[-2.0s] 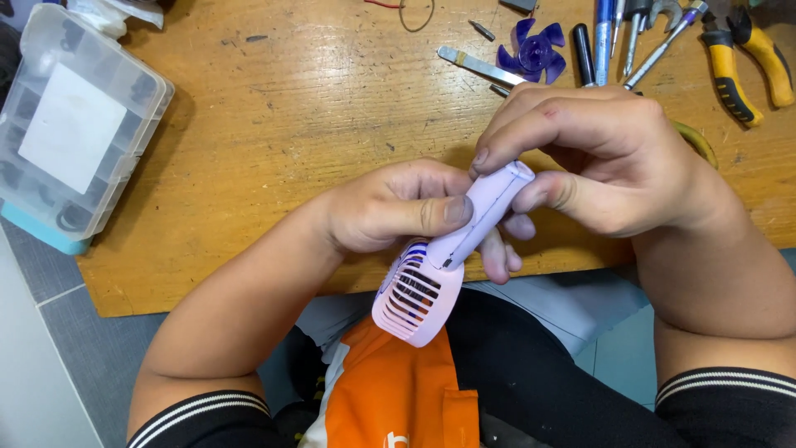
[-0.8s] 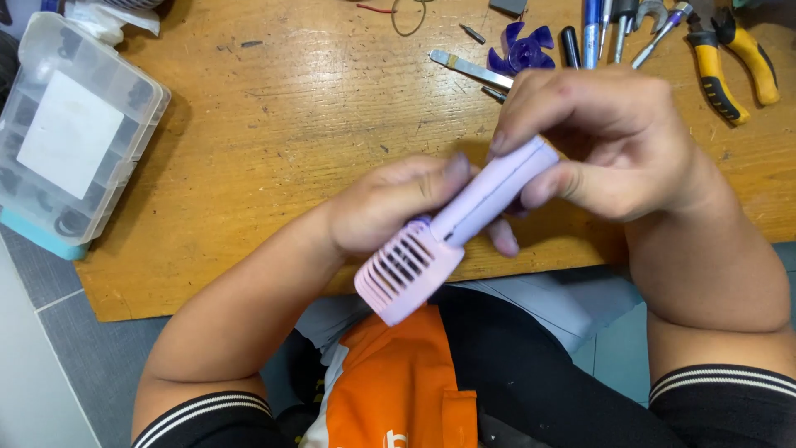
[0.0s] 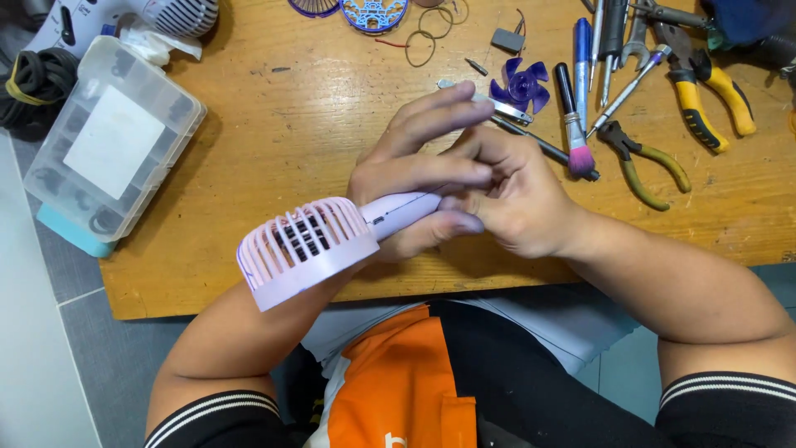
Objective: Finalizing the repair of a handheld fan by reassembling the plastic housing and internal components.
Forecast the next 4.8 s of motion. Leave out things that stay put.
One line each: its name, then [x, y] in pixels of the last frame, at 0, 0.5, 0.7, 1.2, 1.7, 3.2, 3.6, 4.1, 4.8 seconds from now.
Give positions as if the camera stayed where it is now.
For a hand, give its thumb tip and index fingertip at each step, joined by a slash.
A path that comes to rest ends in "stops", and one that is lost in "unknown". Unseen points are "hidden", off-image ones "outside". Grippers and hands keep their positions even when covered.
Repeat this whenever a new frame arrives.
lilac handheld fan body: [348, 234] [335, 100] [376, 100] [450, 120] [457, 117] [520, 93] [549, 102] [568, 98] [523, 90]
left hand: [472, 226]/[487, 172] [416, 109]/[408, 155] [444, 128]/[435, 188] [487, 178]/[471, 201] [472, 205]/[471, 191] [465, 161]/[477, 166] [473, 177]/[462, 147] [477, 180]/[469, 121] [462, 166]/[433, 118]
right hand: [445, 204]/[451, 188] [468, 146]/[468, 127] [465, 156]/[462, 122] [456, 208]/[427, 165] [449, 179]/[423, 143] [481, 149]/[451, 111] [492, 150]/[462, 123] [534, 138]/[471, 110] [481, 165]/[468, 188]

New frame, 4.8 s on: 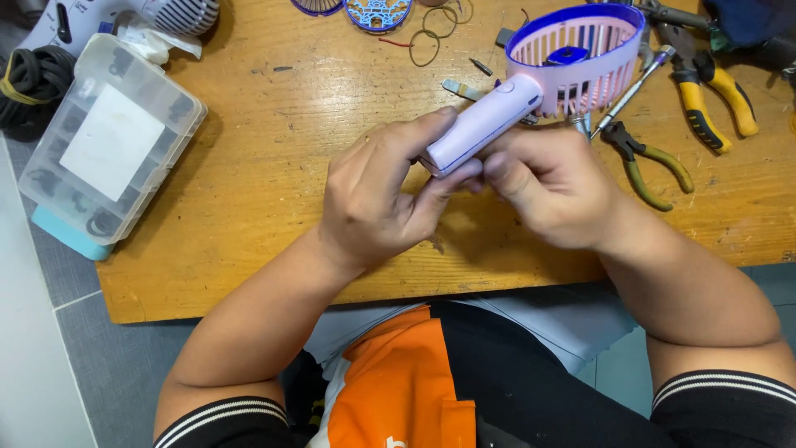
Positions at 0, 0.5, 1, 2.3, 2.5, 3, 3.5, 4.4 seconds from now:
lilac handheld fan body: [532, 92] [482, 154] [466, 176] [478, 189] [472, 186] [414, 187] [416, 206] [414, 174]
left hand: [470, 168]/[442, 120] [485, 230]/[468, 161] [474, 239]/[477, 184] [414, 158]/[450, 131] [421, 145]/[450, 124] [396, 127]/[433, 130] [409, 107]/[452, 120] [376, 83]/[411, 86]
right hand: [490, 168]/[474, 190] [485, 195]/[484, 169] [469, 221]/[477, 184] [463, 217]/[452, 144] [459, 209]/[454, 162] [436, 216]/[422, 176] [563, 40]/[564, 57] [424, 228]/[413, 160]

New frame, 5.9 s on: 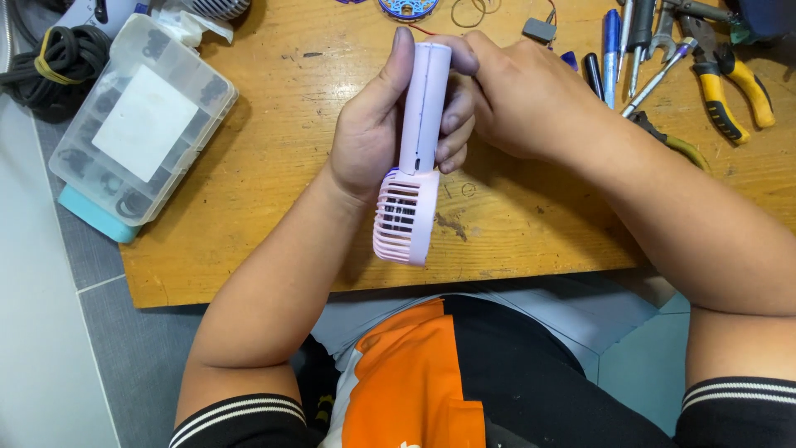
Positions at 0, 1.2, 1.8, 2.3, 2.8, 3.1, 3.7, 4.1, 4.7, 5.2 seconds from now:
lilac handheld fan body: [414, 168] [435, 168] [447, 207] [487, 101] [491, 120] [473, 126] [466, 133] [463, 128] [469, 148] [475, 151]
thin rubber band: hidden [531, 83] [516, 101] [526, 107] [535, 112] [541, 116] [527, 121] [515, 126] [505, 131] [522, 156]
left hand: [404, 34]/[476, 70] [437, 52]/[487, 80] [495, 123]/[507, 62] [525, 149]/[499, 66] [507, 136]/[505, 75] [510, 135]/[507, 98] [498, 139]/[504, 115] [484, 131]/[510, 101] [505, 148]/[496, 128] [511, 154]/[509, 118]
right hand: [470, 82]/[459, 56] [502, 126]/[509, 123] [505, 156]/[474, 108] [530, 116]/[541, 73] [576, 100]/[538, 71] [510, 166]/[521, 97] [499, 159]/[528, 77] [499, 151]/[519, 98] [509, 154]/[509, 156] [523, 185]/[520, 192]

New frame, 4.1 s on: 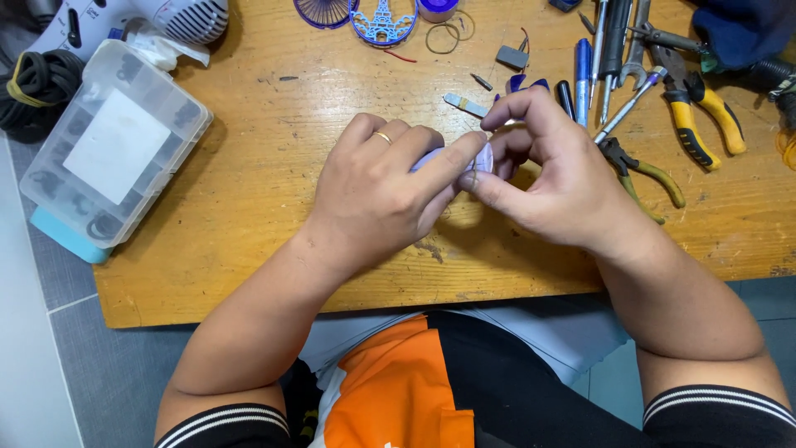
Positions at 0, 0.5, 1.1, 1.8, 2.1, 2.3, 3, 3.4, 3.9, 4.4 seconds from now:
lilac handheld fan body: [432, 159] [434, 181] [441, 184] [433, 218] [432, 225] [425, 228] [417, 225] [412, 230] [440, 264] [446, 267]
thin rubber band: [479, 162] [464, 169] [479, 195] [470, 178] [475, 190] [471, 188] [484, 196] [459, 169] [486, 229] [504, 224]
left hand: [453, 162]/[476, 135] [469, 183]/[460, 162] [476, 188]/[474, 153] [464, 191]/[476, 161] [454, 190]/[467, 170] [467, 197]/[470, 179] [451, 171]/[459, 167] [443, 172]/[458, 170] [483, 240]/[505, 220] [485, 254]/[503, 235]
right hand: [469, 181]/[488, 130] [475, 188]/[476, 188] [486, 220]/[486, 225] [504, 179]/[504, 186] [509, 199]/[499, 210] [486, 194]/[484, 202] [575, 203]/[557, 225] [541, 157]/[544, 187] [505, 159]/[522, 199] [502, 163]/[520, 194]

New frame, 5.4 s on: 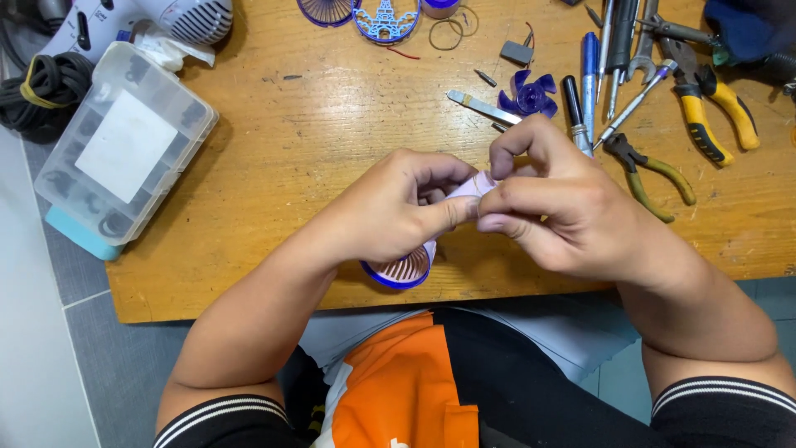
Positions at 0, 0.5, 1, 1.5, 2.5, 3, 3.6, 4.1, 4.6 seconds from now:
lilac handheld fan body: [425, 236] [424, 232] [419, 282] [419, 244] [406, 193] [415, 192] [408, 191] [434, 187] [426, 196]
thin rubber band: [478, 189] [472, 186] [500, 248] [482, 211] [431, 114] [443, 119] [421, 112] [451, 128] [463, 142]
left hand: [480, 206]/[477, 209] [466, 196]/[487, 174] [455, 293]/[488, 262] [484, 227]/[471, 236] [440, 121]/[448, 131] [449, 127]/[463, 121] [397, 104]/[432, 100] [447, 136]/[458, 112] [452, 138]/[465, 126]
right hand: [486, 223]/[481, 218] [492, 197]/[496, 202] [510, 209]/[497, 153] [504, 210]/[474, 182] [476, 21]/outside unknown

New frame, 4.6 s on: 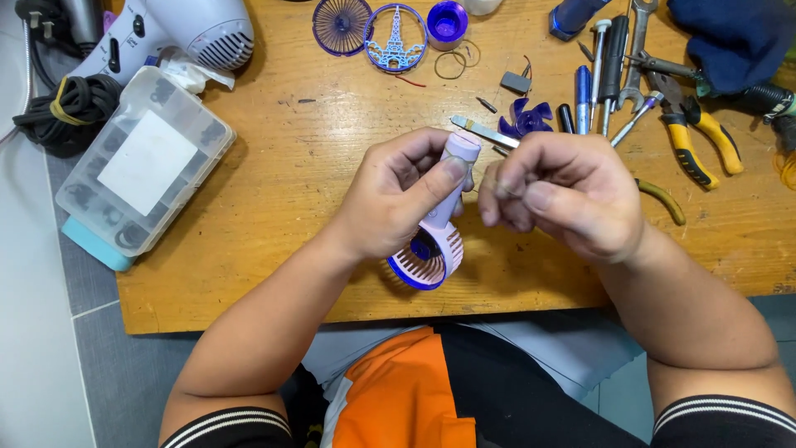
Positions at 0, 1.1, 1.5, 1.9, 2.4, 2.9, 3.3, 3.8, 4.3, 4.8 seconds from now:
lilac handheld fan body: [435, 220] [419, 279] [429, 259] [440, 216] [423, 235] [422, 254] [433, 264] [467, 251] [474, 257] [467, 257]
thin rubber band: [470, 172] [483, 256] [472, 253] [469, 195] [471, 189] [469, 215] [476, 228] [469, 251] [474, 258] [468, 249]
left hand: [460, 168]/[471, 157] [465, 284]/[481, 272] [467, 269]/[462, 258] [471, 218]/[466, 206] [466, 193]/[472, 180] [436, 195]/[478, 204] [447, 230]/[479, 223] [480, 270]/[488, 228] [484, 274]/[492, 237] [469, 262]/[485, 225]
right hand: [517, 196]/[503, 195] [492, 234]/[508, 249] [470, 239]/[476, 252] [476, 208]/[483, 210] [488, 201]/[491, 196] [541, 257]/[565, 229] [503, 226]/[508, 184] [484, 287]/[496, 223] [493, 284]/[490, 240] [514, 293]/[510, 238]

